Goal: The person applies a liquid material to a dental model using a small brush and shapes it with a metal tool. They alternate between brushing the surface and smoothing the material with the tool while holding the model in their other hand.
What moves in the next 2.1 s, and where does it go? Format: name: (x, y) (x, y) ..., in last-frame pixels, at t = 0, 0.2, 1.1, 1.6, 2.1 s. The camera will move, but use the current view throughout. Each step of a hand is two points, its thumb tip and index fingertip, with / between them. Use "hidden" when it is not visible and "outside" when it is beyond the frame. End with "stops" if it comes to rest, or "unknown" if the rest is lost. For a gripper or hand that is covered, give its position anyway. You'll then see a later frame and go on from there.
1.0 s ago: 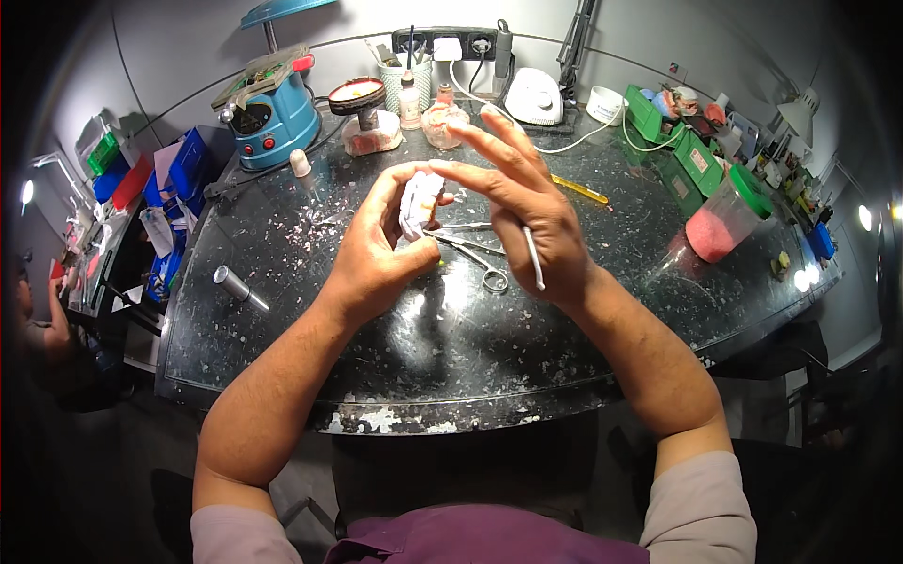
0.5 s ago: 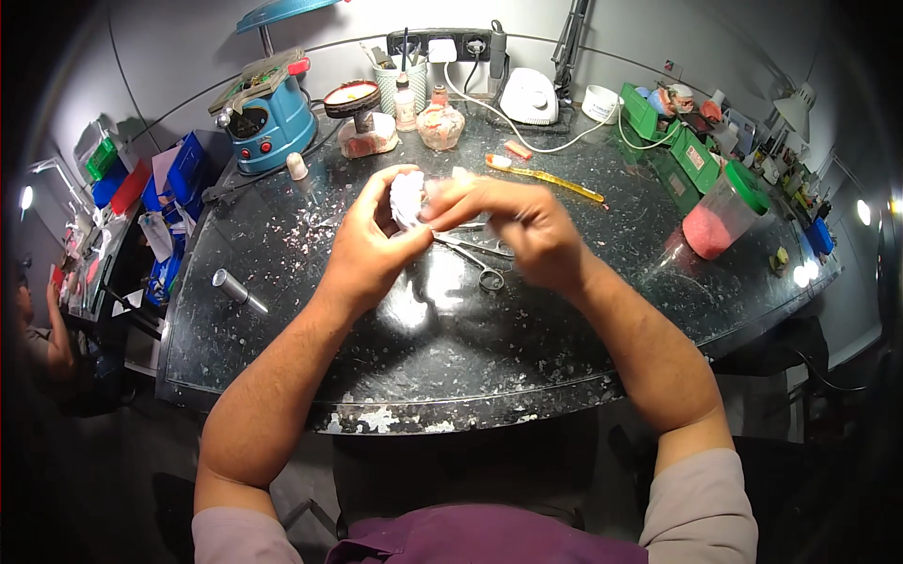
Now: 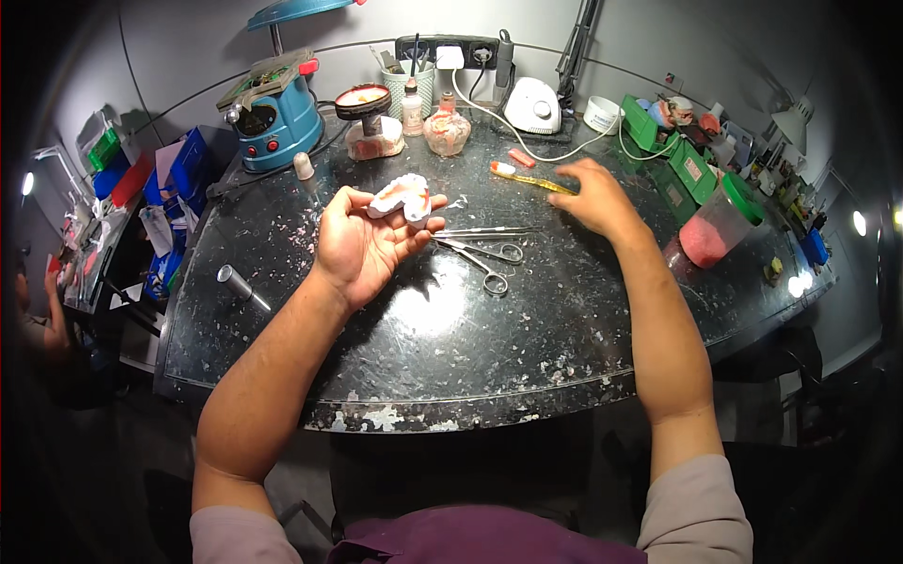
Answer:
yellow toothbrush: (536, 180) (534, 171) (473, 181) (458, 204) (432, 214)
left hand: (368, 188)/(422, 185) (388, 185)/(416, 173) (410, 221)/(422, 189) (427, 233)/(432, 206) (430, 226)/(428, 194)
right hand: (547, 186)/(551, 175) (560, 179)/(564, 176) (515, 173)/(516, 182) (498, 193)/(498, 208) (490, 192)/(495, 205)

